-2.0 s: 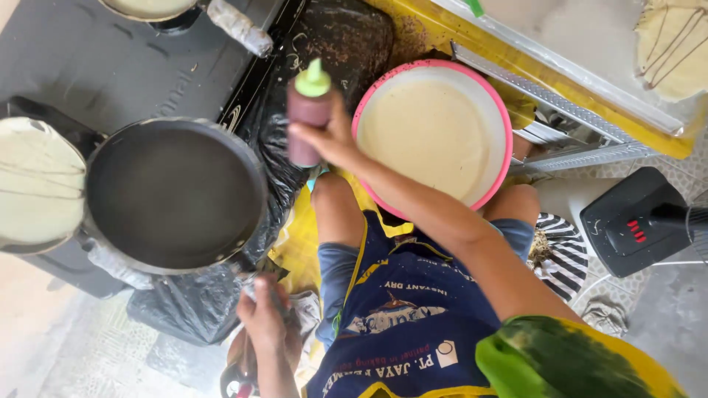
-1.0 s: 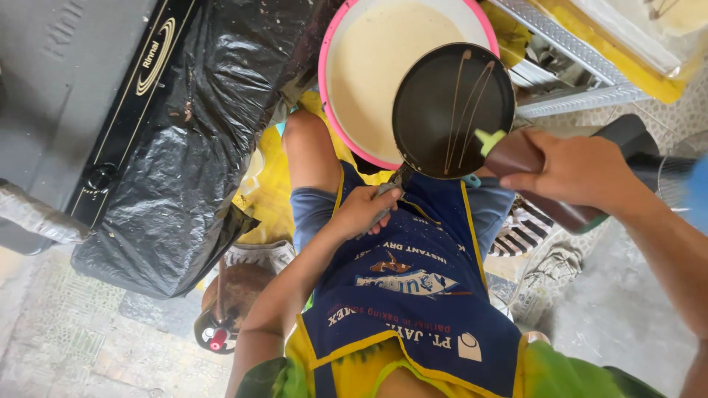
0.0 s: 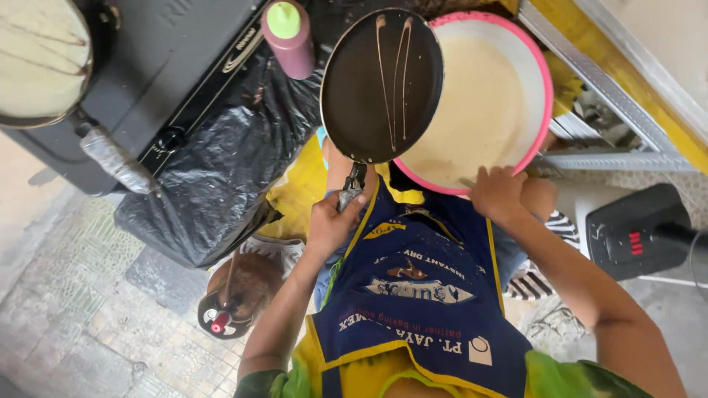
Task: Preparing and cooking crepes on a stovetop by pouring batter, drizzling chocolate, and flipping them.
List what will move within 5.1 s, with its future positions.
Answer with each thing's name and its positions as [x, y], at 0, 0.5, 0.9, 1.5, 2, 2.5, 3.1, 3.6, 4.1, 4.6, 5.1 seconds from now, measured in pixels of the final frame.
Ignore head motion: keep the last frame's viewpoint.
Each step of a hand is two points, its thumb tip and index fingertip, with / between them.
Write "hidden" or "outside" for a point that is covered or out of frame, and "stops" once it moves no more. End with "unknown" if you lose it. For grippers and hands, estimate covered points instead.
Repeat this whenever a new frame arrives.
ladle with green handle: [469, 184] [554, 138] [534, 144] [545, 72] [523, 121] [524, 135] [584, 144] [584, 134] [555, 137] [547, 141] [544, 139]
black crepe pan with wrapped handle: [382, 86] [443, 99] [446, 83] [432, 65] [449, 43] [482, 124] [518, 120] [527, 127] [449, 115] [438, 111] [481, 119]
left hand: [361, 197]/[353, 215] [388, 171]/[362, 175] [392, 145]/[372, 146] [388, 144]/[391, 163] [422, 144]/[421, 160] [442, 154]/[423, 171] [451, 204]/[444, 213] [457, 208]/[446, 216] [409, 179]/[404, 195] [407, 186]/[393, 201] [438, 194]/[427, 207]
right hand: [464, 186]/[477, 168] [590, 166]/[589, 165] [603, 188]/[599, 162] [592, 148]/[604, 114] [596, 202]/[594, 169] [564, 198]/[576, 173] [631, 227]/[645, 196] [620, 220]/[633, 189] [578, 194]/[594, 169] [569, 195]/[576, 174] [563, 203]/[577, 182]

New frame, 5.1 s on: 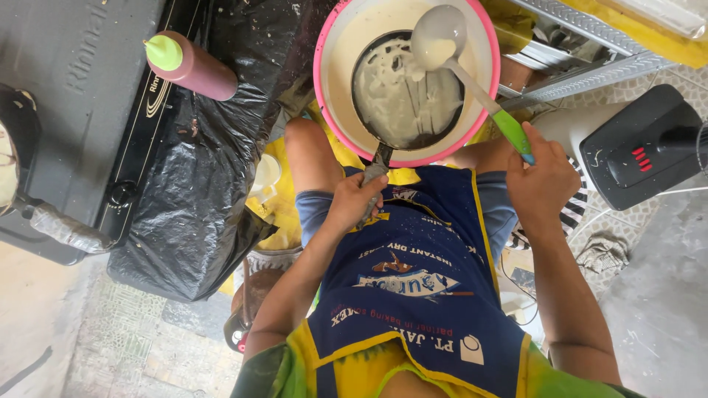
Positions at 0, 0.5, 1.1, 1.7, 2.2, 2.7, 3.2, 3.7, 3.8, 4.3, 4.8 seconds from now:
ladle with green handle: [478, 92] [473, 82] [470, 80] [460, 82] [467, 88] [490, 82] [529, 96] [472, 131] [470, 132] [442, 153] [449, 161]
black crepe pan with wrapped handle: [407, 91] [423, 92] [421, 95] [441, 95] [425, 90] [430, 87] [410, 65] [445, 80] [431, 75] [413, 88] [397, 84]
left hand: [387, 178]/[383, 193] [396, 181]/[394, 192] [394, 178]/[393, 190] [400, 182]/[400, 193] [387, 179]/[384, 190] [386, 179]/[381, 188] [357, 167]/[329, 177] [356, 148]/[336, 132] [356, 144]/[335, 133] [345, 157]/[337, 145] [357, 157]/[347, 148]
right hand: [517, 152]/[522, 127] [524, 149]/[526, 119] [517, 139]/[521, 117] [510, 139]/[508, 118] [524, 150]/[522, 127] [532, 153]/[544, 132] [551, 169]/[576, 152] [500, 168]/[495, 150] [495, 170]/[489, 152] [465, 170]/[457, 161] [392, 169]/[391, 147]

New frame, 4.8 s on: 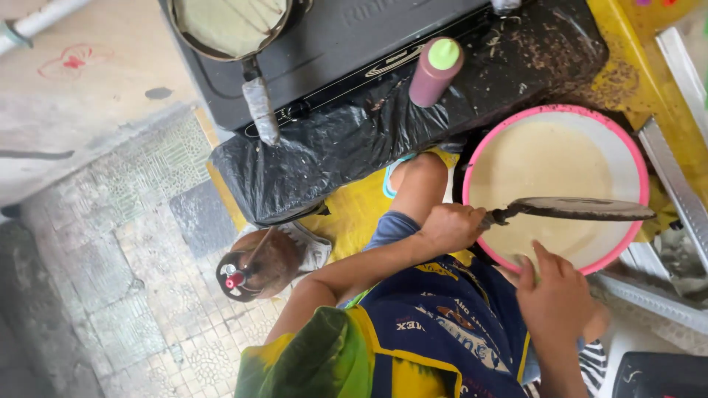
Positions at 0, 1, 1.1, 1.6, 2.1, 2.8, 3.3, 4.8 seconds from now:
chocolate squeeze bottle with green cap: [436, 72] [436, 72] [436, 72] [436, 72] [436, 72] [436, 72] [436, 72] [667, 253]
black crepe pan with wrapped handle: [581, 209] [271, 10] [242, 15] stops
black crepe pan with wrapped handle: [230, 15] outside outside outside outside [704, 79] [194, 110] [544, 186]
crepe with chocolate stripes: [230, 15] outside outside outside outside outside hidden hidden
left hand: [483, 228]/[480, 215] [287, 94]/[292, 108] [265, 88]/[273, 105] [225, 126]/[256, 115] [384, 180]/[410, 205] [599, 271]/[600, 224] [314, 234]/[305, 234] [473, 257]/[458, 266]
right hand: [519, 264]/[530, 246] [462, 79]/[409, 59] [533, 139]/[483, 106] [704, 359]/[664, 304] outside [707, 265]/[638, 251] [396, 119]/[465, 66] [639, 235]/[694, 222]

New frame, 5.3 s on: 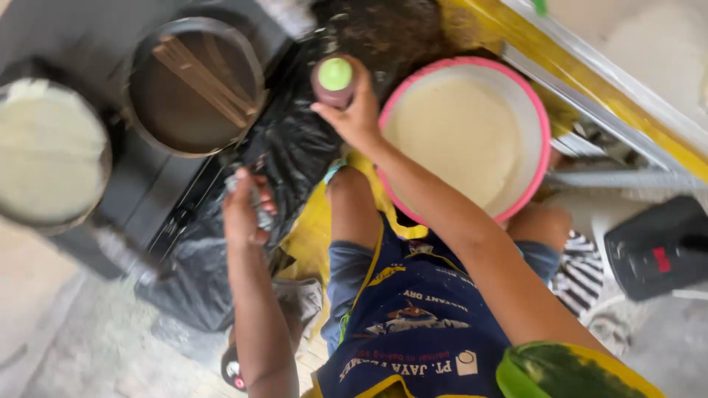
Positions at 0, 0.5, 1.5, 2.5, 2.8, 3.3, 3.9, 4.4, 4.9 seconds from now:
ladle with green handle: [497, 235] [497, 235] [497, 235] [497, 235] [497, 235] [477, 223] [544, 180] [542, 180] [554, 126]
black crepe pan with wrapped handle: [194, 86] [241, 51] [241, 51] [241, 51] [241, 51] [187, 94] [293, 149] [450, 130] [436, 107]
right hand: [313, 112]/[349, 60] outside outside outside [705, 162]/[697, 147] [467, 234]/[485, 230] [599, 211]/[597, 196] [620, 232]/[614, 199] [622, 201]/[622, 168]

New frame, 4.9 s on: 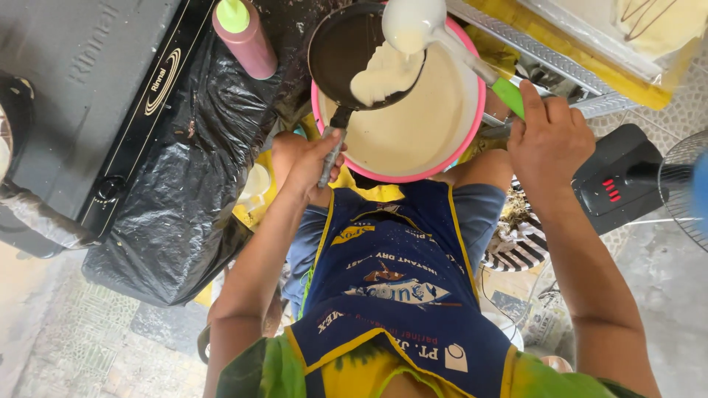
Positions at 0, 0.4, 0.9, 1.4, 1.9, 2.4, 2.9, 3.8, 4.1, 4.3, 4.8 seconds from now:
ladle with green handle: [467, 57] [460, 78] [475, 100] [509, 102] [519, 89] [496, 85] [499, 107] [437, 167] [450, 169] stops
black crepe pan with wrapped handle: [365, 57] [391, 53] [425, 107] [451, 93] [463, 96] [457, 97] [420, 87] [401, 77] [378, 77] [370, 79] outside
left hand: [339, 132]/[345, 150] [378, 154]/[382, 164] [394, 147]/[384, 162] [392, 172]/[381, 183] [398, 175]/[395, 185] [392, 173]/[392, 183] [368, 170]/[356, 169] [356, 164]/[344, 153] [369, 159]/[365, 172] [375, 139]/[366, 161] outside
right hand: [531, 119]/[524, 84] [538, 146]/[521, 111] [519, 156]/[525, 122] [550, 167]/[561, 135] [558, 159]/[567, 124] [534, 150]/[541, 123] [532, 160]/[540, 139] [439, 181]/[439, 162] outside/[350, 5] outside outside

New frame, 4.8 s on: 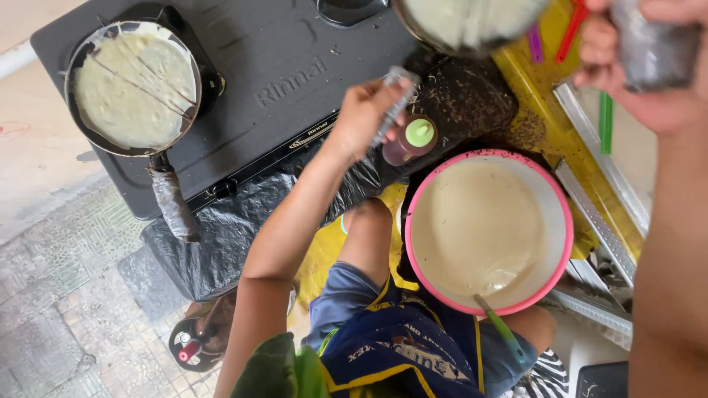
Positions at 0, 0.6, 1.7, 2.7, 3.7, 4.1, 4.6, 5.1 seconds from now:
chocolate squeeze bottle with green cap: [409, 142] [409, 142] [409, 142] [489, 172] [569, 367] [443, 162] [363, 165] [363, 165]
black crepe pan with wrapped handle: [470, 15] outside hidden hidden hidden hidden hidden hidden
black crepe pan with wrapped handle: [653, 39] outside outside [357, 202] [511, 291] [331, 200] [427, 267] [506, 279]
crepe with chocolate stripes: hidden [662, 238] outside outside outside hidden hidden hidden
left hand: [405, 87]/[408, 101] [335, 39]/[351, 58] [531, 328]/[525, 315] [340, 294]/[332, 302] [440, 331]/[426, 333] [333, 318]/[327, 318] [391, 338]/[386, 325] [438, 320]/[420, 299]
right hand: [674, 2]/[605, 10] [666, 380]/[631, 332] outside [493, 162]/[521, 150] [537, 352]/[568, 343] [420, 170]/[452, 145] [449, 310]/[453, 296] [520, 338]/[535, 328]

